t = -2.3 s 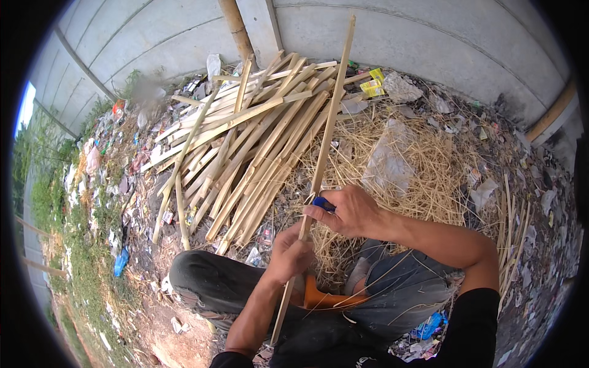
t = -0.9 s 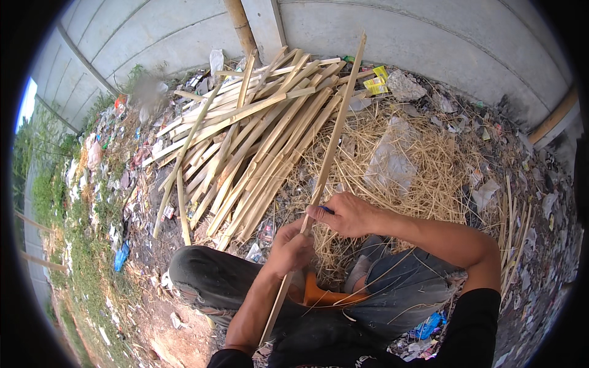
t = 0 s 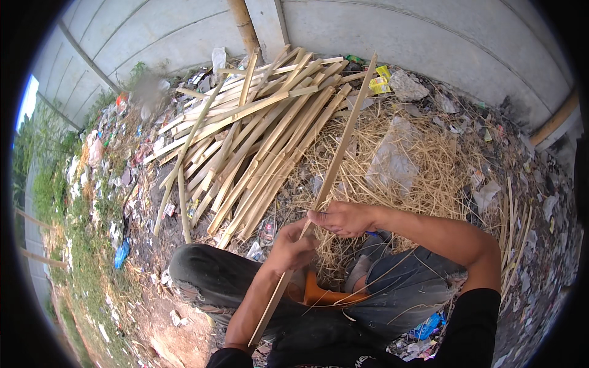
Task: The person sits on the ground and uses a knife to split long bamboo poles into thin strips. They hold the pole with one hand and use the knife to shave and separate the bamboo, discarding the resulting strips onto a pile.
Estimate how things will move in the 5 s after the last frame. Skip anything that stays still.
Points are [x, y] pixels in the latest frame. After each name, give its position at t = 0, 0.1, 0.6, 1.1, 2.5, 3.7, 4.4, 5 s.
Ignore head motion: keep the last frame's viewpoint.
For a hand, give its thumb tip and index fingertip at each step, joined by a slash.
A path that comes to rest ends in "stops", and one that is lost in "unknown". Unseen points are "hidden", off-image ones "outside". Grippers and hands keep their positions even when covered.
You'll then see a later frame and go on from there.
long flat bamboo strip: [321, 198] [323, 196] [309, 175] [262, 187] [348, 165] [322, 175] [309, 189] [323, 179]
blue utility knife: [324, 214] [325, 214] [329, 195] [334, 261] [369, 146] [348, 156] [309, 226] [324, 212]
left hand: [315, 241]/[322, 227] [313, 236]/[322, 225] [293, 213]/[308, 210] [256, 196]/[273, 192] [326, 231]/[334, 217] [310, 234]/[324, 209] [300, 242]/[304, 242] [309, 253]/[321, 218]
right hand: [309, 216]/[336, 233] [310, 220]/[332, 235] [307, 207]/[324, 215] [314, 254]/[329, 252] [348, 146]/[348, 154] [344, 163]/[356, 163] [308, 229]/[328, 230] [319, 209]/[346, 210]

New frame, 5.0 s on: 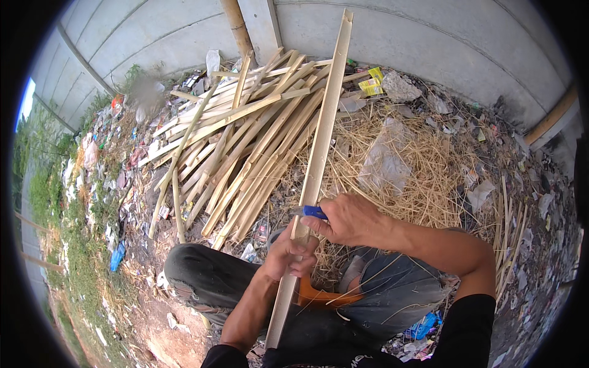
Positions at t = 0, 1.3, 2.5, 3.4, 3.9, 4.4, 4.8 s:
long flat bamboo strip: [313, 180] [368, 211] [308, 201] [299, 197] [296, 206] [294, 200] [298, 204]
blue utility knife: [314, 213] [458, 99] [331, 152] [307, 228] [313, 190] [299, 237] [305, 208]
left hand: [300, 254]/[312, 219] [328, 280]/[342, 243] [306, 247]/[306, 220] [303, 250]/[307, 220] [301, 252]/[305, 224] [299, 256]/[306, 219] [300, 259]/[310, 229]
right hand: [309, 210]/[336, 210] [453, 92]/[457, 108] [321, 165]/[335, 170] [302, 231]/[318, 224] [304, 210]/[318, 203] [295, 235]/[310, 224] [301, 210]/[313, 207]

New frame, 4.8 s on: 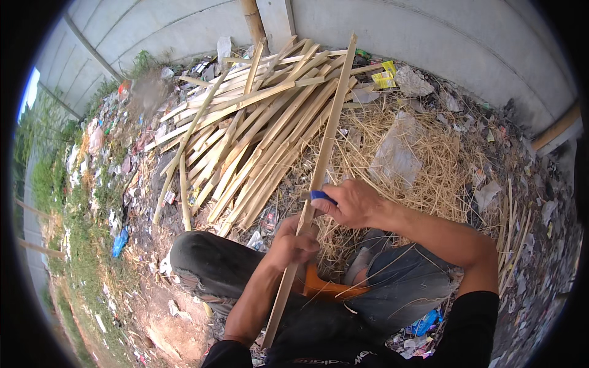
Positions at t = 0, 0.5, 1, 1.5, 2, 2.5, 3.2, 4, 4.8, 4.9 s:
long flat bamboo strip: [314, 191] [313, 185] [359, 198] [383, 212] [351, 200] [316, 175] [323, 187] [371, 197] [376, 200] [384, 207]
blue utility knife: [321, 196] [322, 205] [428, 91] [465, 101] [475, 110] [324, 211] [349, 150] [470, 96] [473, 88] [479, 89]
left hand: [314, 248]/[324, 217] [312, 240]/[317, 209] [329, 263]/[342, 229] [341, 272]/[356, 241] [336, 250]/[335, 229] [308, 225]/[309, 208] [313, 242]/[310, 221] [335, 271]/[335, 237] [330, 274]/[335, 238] [332, 278]/[339, 244]
right hand: [318, 197]/[328, 195] [316, 207]/[335, 203] [424, 86]/[430, 106] [463, 95]/[466, 115] [469, 105]/[474, 125] [319, 214]/[335, 214] [343, 157]/[361, 166] [461, 93]/[463, 108] [461, 73]/[456, 80] [465, 81]/[463, 85]

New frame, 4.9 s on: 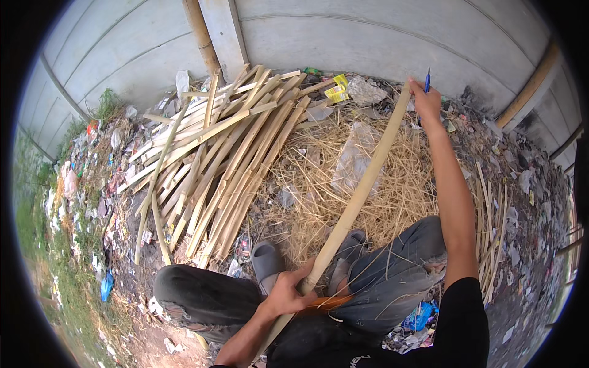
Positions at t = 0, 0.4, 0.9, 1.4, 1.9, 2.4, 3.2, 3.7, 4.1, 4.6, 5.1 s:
long flat bamboo strip: [348, 217] [332, 211] [283, 212] [298, 186] [292, 184] [291, 181] [285, 183] [285, 182] [284, 183] [289, 191] [283, 182]
blue utility knife: [427, 85] [471, 104] [376, 116] [315, 161] [308, 169] [305, 156] [290, 193] [290, 214] [289, 208] [300, 230] [292, 205]
left hand: [310, 292]/[311, 259] [300, 293]/[302, 259] [289, 265]/[285, 229] [298, 265]/[290, 232] [293, 263]/[284, 235] [287, 264]/[287, 232] [286, 263]/[287, 233] [281, 260]/[278, 230] [282, 256]/[277, 229] [285, 258]/[279, 229] [281, 254]/[271, 227]
right hand: [412, 80]/[411, 85] [458, 101]/[462, 98] [356, 123]/[362, 119] [295, 172]/[307, 178] [303, 174]/[316, 177] [296, 164]/[306, 172] [285, 187]/[298, 193] [285, 203]/[302, 208] [282, 217]/[296, 218] [283, 230]/[313, 241] [288, 209]/[304, 207]

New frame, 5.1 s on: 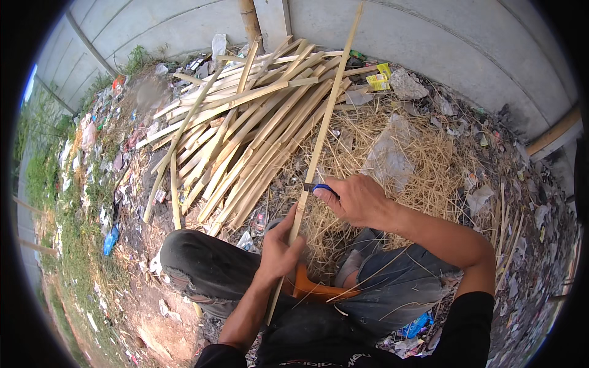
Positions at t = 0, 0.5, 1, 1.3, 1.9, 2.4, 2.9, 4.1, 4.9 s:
long flat bamboo strip: [316, 162] [313, 167] [314, 171] [317, 170] [313, 173] [312, 193] [313, 177] [329, 191] [283, 165]
blue utility knife: [322, 188] [323, 181] [318, 203] [322, 199] [318, 205] [328, 214] [317, 201] [321, 237] [319, 202]
left hand: [300, 237]/[294, 207] [299, 235]/[293, 205] [300, 238]/[294, 206] [302, 238]/[296, 207] [302, 239]/[297, 211] [306, 243]/[302, 215] [304, 239]/[295, 209] [312, 255]/[321, 236] [289, 219]/[286, 197]
right hand: [319, 192]/[333, 192] [316, 187]/[328, 192] [305, 211]/[325, 220] [312, 205]/[336, 215] [306, 211]/[323, 211] [307, 209]/[338, 225] [302, 213]/[323, 217] [311, 227]/[324, 224] [306, 217]/[314, 206]

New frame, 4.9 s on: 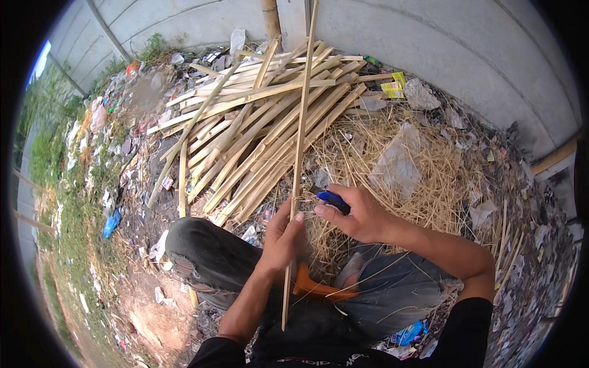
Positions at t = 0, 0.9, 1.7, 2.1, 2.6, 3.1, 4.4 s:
long flat bamboo strip: [299, 161] [279, 172] [318, 168] [330, 173] [349, 192] [377, 216] [352, 183]
blue utility knife: [333, 200] [327, 212] [337, 163] [356, 146] [428, 95] [490, 114] [377, 172]
left hand: [301, 214]/[299, 193] [284, 216]/[286, 190] [307, 235]/[308, 202] [309, 247]/[316, 215] [299, 286]/[304, 254] [290, 308]/[299, 282] [333, 224]/[339, 207]
right hand: [320, 213]/[327, 203] [313, 220]/[328, 214] [327, 174]/[345, 179] [343, 156]/[355, 159] [424, 89]/[428, 111] [488, 106]/[486, 122] [363, 170]/[365, 168]

